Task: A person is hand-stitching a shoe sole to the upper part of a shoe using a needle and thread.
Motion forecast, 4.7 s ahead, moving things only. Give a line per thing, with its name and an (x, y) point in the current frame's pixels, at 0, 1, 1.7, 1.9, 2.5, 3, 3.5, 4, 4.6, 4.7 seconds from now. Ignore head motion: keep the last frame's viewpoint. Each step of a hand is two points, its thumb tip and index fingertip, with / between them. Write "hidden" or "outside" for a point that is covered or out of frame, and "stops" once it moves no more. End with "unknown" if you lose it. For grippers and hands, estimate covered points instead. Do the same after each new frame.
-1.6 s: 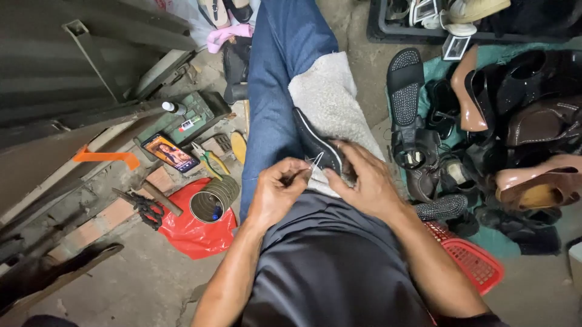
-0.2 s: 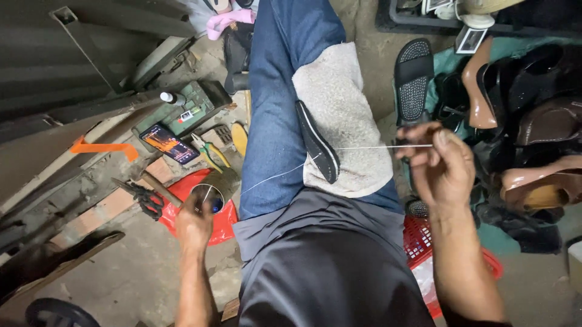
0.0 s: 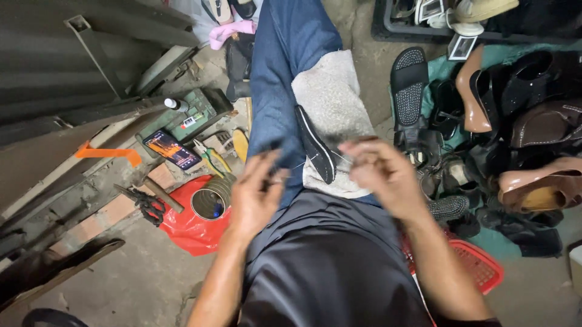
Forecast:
black shoe sole with white stitching: (316, 145) (340, 138) (330, 137) (329, 137) (319, 140) (312, 150) (311, 156) (312, 155) (313, 149) (313, 149)
stitching awl needle: (270, 180) (299, 153) (332, 156) (331, 155) (318, 162) (304, 164) (298, 172) (301, 170) (250, 179) (267, 177)
white thread: (307, 160) (315, 141) (310, 143) (310, 143) (310, 143) (325, 152) (321, 167) (317, 163) (290, 161) (293, 161)
left hand: (281, 175)/(282, 158) (293, 174)/(297, 152) (321, 169)/(337, 160) (318, 170)/(335, 159) (307, 174)/(328, 163) (287, 178)/(306, 169) (296, 179)/(303, 171) (307, 175)/(303, 173) (267, 189)/(242, 195) (286, 186)/(261, 189)
right hand: (361, 166)/(360, 153) (357, 162)/(372, 172) (350, 164)/(357, 170) (350, 164)/(356, 170) (325, 175)/(344, 179) (389, 149)/(400, 148) (327, 174)/(323, 173) (326, 166)/(315, 157) (338, 168)/(339, 176) (345, 175)/(348, 195)

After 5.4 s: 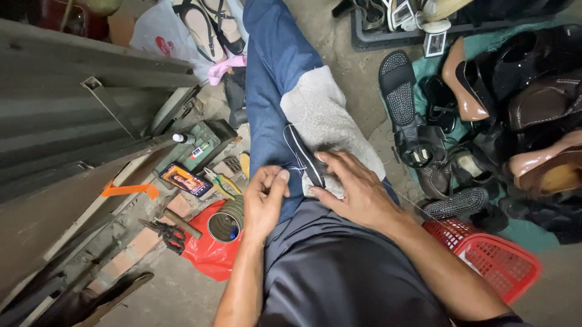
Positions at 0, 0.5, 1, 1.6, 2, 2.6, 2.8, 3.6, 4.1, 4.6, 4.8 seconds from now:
black shoe sole with white stitching: (304, 157) (309, 154) (312, 152) (311, 155) (312, 158) (312, 158) (312, 158) (330, 150) (326, 148) stops
stitching awl needle: (276, 179) (302, 176) (301, 174) (197, 233) (228, 219) (300, 188) (307, 187) (314, 164) (336, 161) (336, 163) (333, 165)
white thread: (295, 169) (306, 169) (310, 163) (274, 181) (305, 171) (287, 168) (291, 170) (311, 150) (299, 162) stops
left hand: (284, 173)/(285, 174) (305, 180)/(310, 186) (310, 170)/(307, 175) (202, 234)/(204, 232) (209, 265)/(206, 273) (310, 193)/(313, 185) (318, 192)/(322, 184) (308, 187)/(309, 168) (322, 182)/(340, 165) (319, 182)/(338, 169) (318, 184)/(335, 171)
right hand: (317, 190)/(317, 154) (324, 183)/(325, 163) (328, 178)/(331, 170) (328, 186)/(330, 167) (379, 160)/(378, 156) (333, 171)/(333, 174) (376, 152)/(373, 182) (360, 168)/(367, 170) (357, 164)/(363, 168) (356, 168)/(362, 168) (354, 169)/(361, 170)

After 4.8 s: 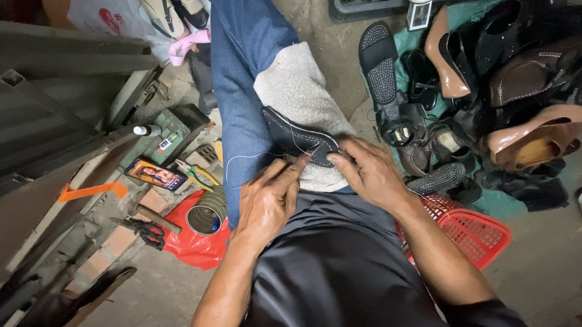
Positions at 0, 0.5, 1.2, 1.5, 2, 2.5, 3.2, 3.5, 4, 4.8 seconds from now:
black shoe sole with white stitching: (300, 138) (295, 142) (286, 152) (284, 152) (283, 151) (283, 149) (280, 149) (282, 151) (283, 148) (285, 144)
stitching awl needle: (309, 154) (296, 163) (274, 170) (271, 171) (272, 169) (272, 167) (271, 169) (265, 175) (248, 184) (273, 175)
white thread: (273, 154) (273, 154) (296, 157) (291, 160) (293, 161) (292, 159) (292, 161) (291, 162) (271, 168) (262, 155)
left hand: (296, 175)/(312, 160) (281, 176)/(299, 169) (268, 176)/(276, 177) (266, 177)/(273, 175) (268, 171)/(273, 173) (269, 170)/(272, 172) (271, 170)/(272, 175) (280, 181)/(258, 193) (263, 193)/(245, 188) (287, 170)/(288, 164)
right hand: (332, 156)/(340, 157) (315, 166)/(326, 162) (345, 134)/(351, 129) (303, 165)/(299, 163) (304, 170)/(298, 167) (306, 170)/(292, 164) (303, 163)/(288, 151) (308, 171)/(292, 148) (325, 177)/(329, 189) (303, 180)/(301, 139)

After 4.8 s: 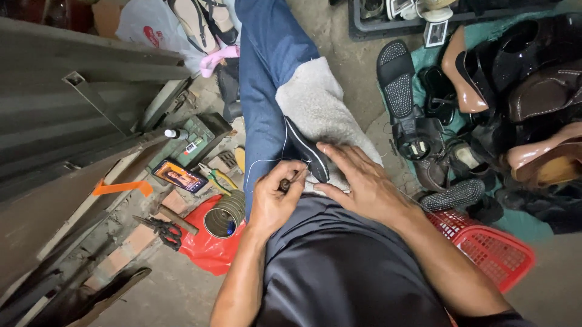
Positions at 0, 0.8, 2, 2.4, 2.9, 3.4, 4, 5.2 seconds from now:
black shoe sole with white stitching: (306, 151) (312, 147) (307, 153) (307, 153) (310, 148) (315, 147) (384, 137) (326, 186)
stitching awl needle: (291, 181) (302, 171) (216, 208) (301, 181) (308, 176) (317, 171) (205, 213) (160, 248)
white thread: (282, 161) (314, 159) (283, 180) (310, 159) (312, 160) (316, 168) (312, 186) (291, 205)
left hand: (305, 177)/(307, 171) (312, 167)/(314, 166) (225, 210)/(219, 198) (305, 188)/(309, 177) (310, 183)/(316, 170) (309, 185)/(320, 173) (209, 218)/(209, 210) (169, 242)/(167, 231)
right hand: (321, 187)/(321, 147) (329, 181)/(330, 147) (384, 140)/(391, 137) (333, 166)/(332, 166) (321, 187)/(333, 167) (328, 173)/(350, 176) (422, 171)/(407, 190) (380, 195)/(371, 199)

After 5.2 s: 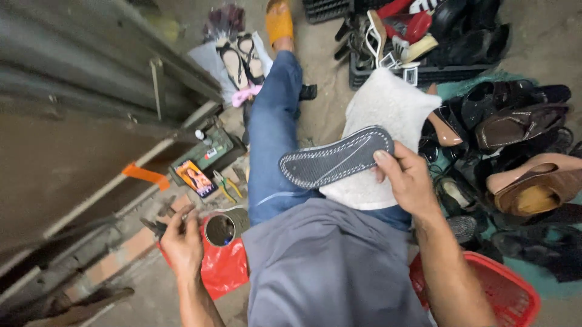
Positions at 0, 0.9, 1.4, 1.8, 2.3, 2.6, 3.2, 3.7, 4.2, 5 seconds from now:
black shoe sole with white stitching: (336, 158) (347, 136) (338, 138) (339, 134) (338, 133) (336, 134) (322, 144) (318, 140) (318, 140) (322, 147)
stitching awl needle: (185, 221) (196, 203) (352, 135) (358, 124) (360, 123) (357, 124) (317, 127) (308, 133) (309, 136) (311, 141)
white thread: (305, 188) (278, 163) (312, 98) (312, 98) (312, 98) (312, 98) (312, 98) (351, 83) (353, 105) (326, 119)
left hand: (193, 216)/(193, 208) (203, 224)/(199, 212) (330, 160)/(343, 139) (339, 147)/(351, 128) (337, 147)/(352, 125) (336, 145)/(350, 126) (297, 138)/(319, 132) (294, 146)/(308, 129) (306, 137)/(307, 133) (312, 147)/(307, 147)
right hand: (380, 158)/(373, 163) (375, 149)/(376, 146) (366, 152)/(366, 145) (367, 146)/(364, 139) (363, 147)/(367, 139) (361, 148)/(365, 142) (324, 149)/(333, 146) (394, 114)/(400, 104) (349, 147)/(340, 147) (338, 155)/(333, 145)

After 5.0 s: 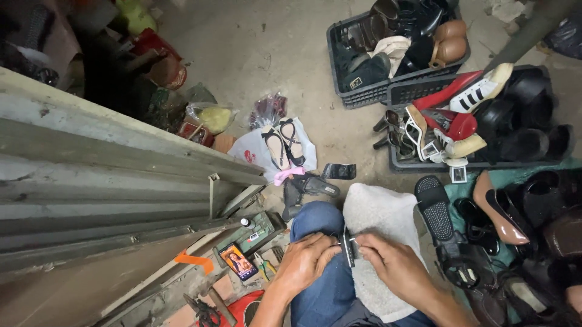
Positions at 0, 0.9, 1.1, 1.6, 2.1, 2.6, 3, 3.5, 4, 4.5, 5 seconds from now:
black shoe sole with white stitching: (348, 248) (351, 237) (351, 237) (351, 237) (351, 237) (351, 237) (350, 230) (365, 226) (364, 226) (360, 229) (360, 229)
stitching awl needle: (337, 243) (303, 253) (329, 244) (296, 246) (315, 242) (338, 237) (338, 244) (358, 221) (338, 249) outside (294, 251)
white thread: (353, 240) (331, 243) (338, 245) (328, 247) (320, 240) (333, 231) (304, 237) (297, 240) (338, 231) (341, 237) (323, 244)
left hand: (339, 251)/(334, 248) (310, 257)/(296, 244) (328, 255)/(333, 238) (292, 259)/(294, 246) (287, 270)/(287, 266) (339, 247)/(342, 243) (339, 258)/(337, 270) (359, 226)/(360, 218) (332, 267)/(332, 272) (193, 326)/outside (305, 249)/(304, 238)
right hand: (364, 254)/(359, 243) (368, 262)/(371, 266) (370, 270)/(374, 271) (436, 273)/(426, 262) (401, 276)/(397, 262) (426, 260)/(426, 284) (350, 250)/(363, 231) (372, 243)/(395, 252) (381, 238)/(401, 249) (405, 238)/(406, 235) (378, 237)/(377, 215)

